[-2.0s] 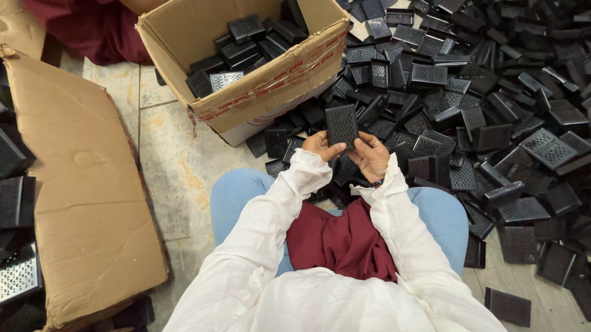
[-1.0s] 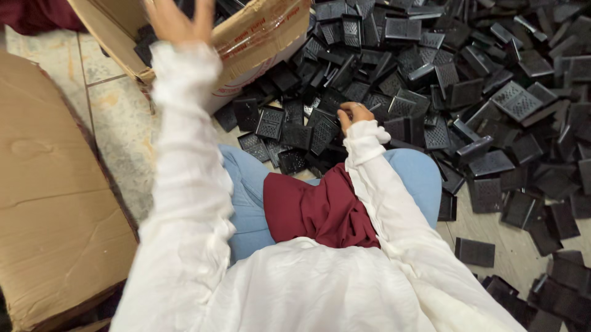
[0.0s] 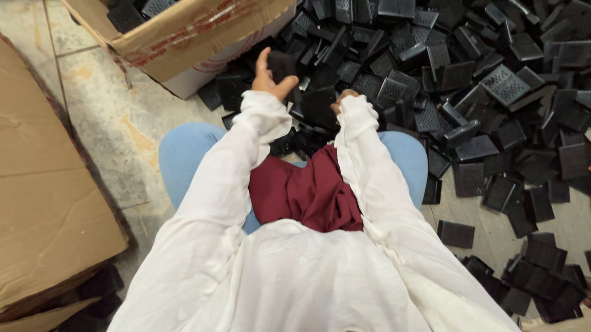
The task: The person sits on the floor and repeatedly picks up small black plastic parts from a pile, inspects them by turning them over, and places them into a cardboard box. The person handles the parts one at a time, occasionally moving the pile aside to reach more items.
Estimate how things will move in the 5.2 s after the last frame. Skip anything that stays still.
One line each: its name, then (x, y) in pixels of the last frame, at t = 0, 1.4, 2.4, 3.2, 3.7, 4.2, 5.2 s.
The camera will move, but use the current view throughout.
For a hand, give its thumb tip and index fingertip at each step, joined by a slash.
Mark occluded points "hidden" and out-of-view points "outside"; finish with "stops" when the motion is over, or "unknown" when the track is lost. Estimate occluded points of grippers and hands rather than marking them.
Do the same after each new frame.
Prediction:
black plastic tray part: (282, 67) (254, 86) (276, 92) (277, 89) hidden hidden hidden
black perforated plastic part: hidden (328, 80) (285, 92) (282, 87) hidden hidden hidden
black plastic tray part: hidden hidden hidden hidden hidden (237, 91) (290, 98)
black perforated plastic part: hidden hidden hidden hidden hidden (285, 93) (298, 93)
left hand: (294, 77)/(267, 45) (210, 53)/(247, 55) (244, 62)/(281, 62) (263, 58)/(278, 52) (162, 50)/(182, 49) (269, 94)/(264, 87) (282, 85)/(296, 82)
right hand: (333, 107)/(340, 102) (327, 118)/(320, 95) (284, 114)/(291, 91) (302, 97)/(298, 89) (255, 47)/(275, 6) (276, 100)/(292, 73) (304, 97)/(305, 88)

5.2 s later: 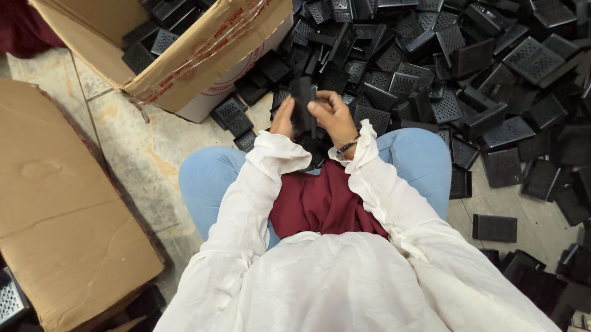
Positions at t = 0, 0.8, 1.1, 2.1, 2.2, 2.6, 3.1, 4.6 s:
black perforated plastic part: (306, 101) (310, 107) (304, 114) hidden hidden hidden hidden hidden
left hand: (289, 96)/(304, 90) (286, 94)/(305, 83) (295, 93)/(300, 80) (214, 42)/(208, 44) (231, 34)/(221, 28) (292, 82)/(283, 85) (286, 79)/(276, 70) (275, 69)/(297, 80)
right hand: (312, 106)/(312, 96) (303, 119)/(312, 94) (303, 115)/(307, 96) (286, 122)/(292, 97) (285, 122)/(288, 98) (295, 111)/(297, 99) (314, 60)/(307, 44) (334, 105)/(348, 87)

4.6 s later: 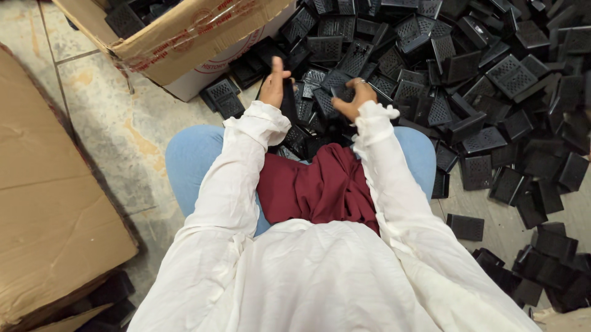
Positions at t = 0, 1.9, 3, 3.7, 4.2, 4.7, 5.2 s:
black plastic tray part: hidden hidden hidden (291, 100) (298, 99) (270, 89) (269, 89)
left hand: (274, 53)/(295, 68) outside unknown
right hand: (328, 98)/(344, 82) (345, 61)/(368, 55) (324, 102)/(323, 101) (293, 93)/(307, 88) (308, 100)/(315, 103) (344, 120)/(351, 102) (319, 126)/(323, 112)

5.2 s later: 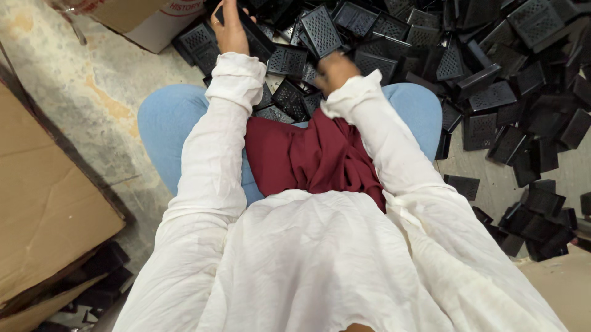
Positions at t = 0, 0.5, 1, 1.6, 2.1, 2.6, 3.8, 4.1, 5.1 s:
black plastic tray part: (254, 37) (207, 11) (212, 13) (165, 12) (149, 18) (159, 12) (276, 62) (276, 62) (275, 52)
black perforated plastic part: hidden hidden hidden hidden hidden hidden outside outside (326, 25)
left hand: outside outside outside outside outside outside (273, 31)/(267, 27) (273, 33)/(267, 29) (279, 15)/(277, 16)
right hand: (313, 81)/(318, 64) (321, 95)/(312, 70) (319, 46)/(323, 28) (348, 22)/(346, 9) (258, 105)/(244, 86) (246, 104)/(238, 102) outside outside (338, 27)/(341, 27)

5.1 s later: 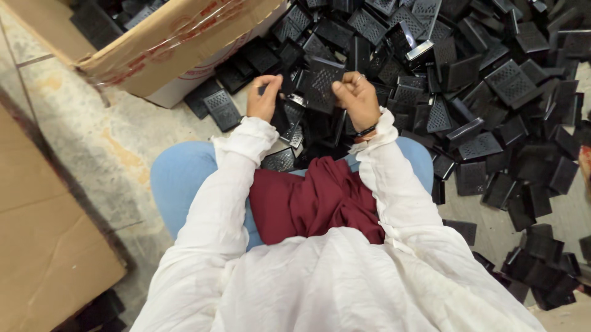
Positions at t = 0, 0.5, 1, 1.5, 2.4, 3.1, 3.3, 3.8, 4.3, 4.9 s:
black perforated plastic part: (323, 85) (301, 84) (288, 96) (284, 92) hidden hidden hidden hidden hidden hidden
black perforated plastic part: hidden hidden hidden hidden hidden hidden hidden (285, 106) (302, 92) (291, 105)
left hand: (281, 76)/(280, 77) (288, 63)/(292, 75) (249, 62)/(288, 60) (261, 61)/(276, 55) (173, 44)/(194, 42) (280, 72)/(275, 63) (289, 76)/(280, 56) (268, 51)/(254, 45) (280, 117)/(277, 105) (270, 88)/(266, 71)
right hand: (334, 86)/(337, 86) (289, 104)/(317, 68) (285, 116)/(294, 86) (302, 100)/(299, 85) (246, 39)/(249, 10) (283, 113)/(290, 85) (273, 114)/(291, 79) (278, 132)/(272, 90) (287, 103)/(304, 76) (280, 120)/(290, 96)

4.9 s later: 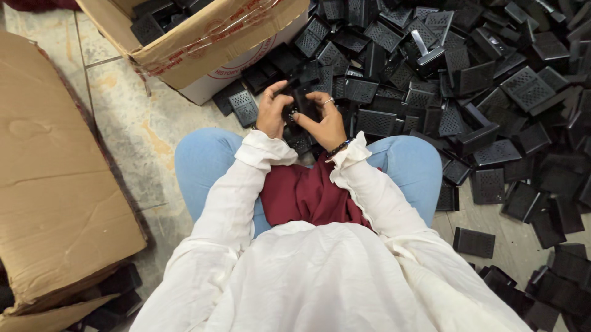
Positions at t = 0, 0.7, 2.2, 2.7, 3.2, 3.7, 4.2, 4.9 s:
black plastic tray part: hidden hidden (294, 139) (300, 134) (305, 120) (294, 101) (281, 86) (293, 95)
black perforated plastic part: hidden hidden hidden hidden hidden hidden (330, 80) (303, 94)
left hand: (287, 88)/(285, 74) (271, 77)/(302, 77) unknown
right hand: (295, 116)/(305, 95) (297, 119)/(305, 97) (294, 132)/(302, 126) (303, 121)/(307, 107) (312, 106)/(314, 95) (325, 89)/(333, 88) (329, 81)/(337, 85) (298, 113)/(308, 91)

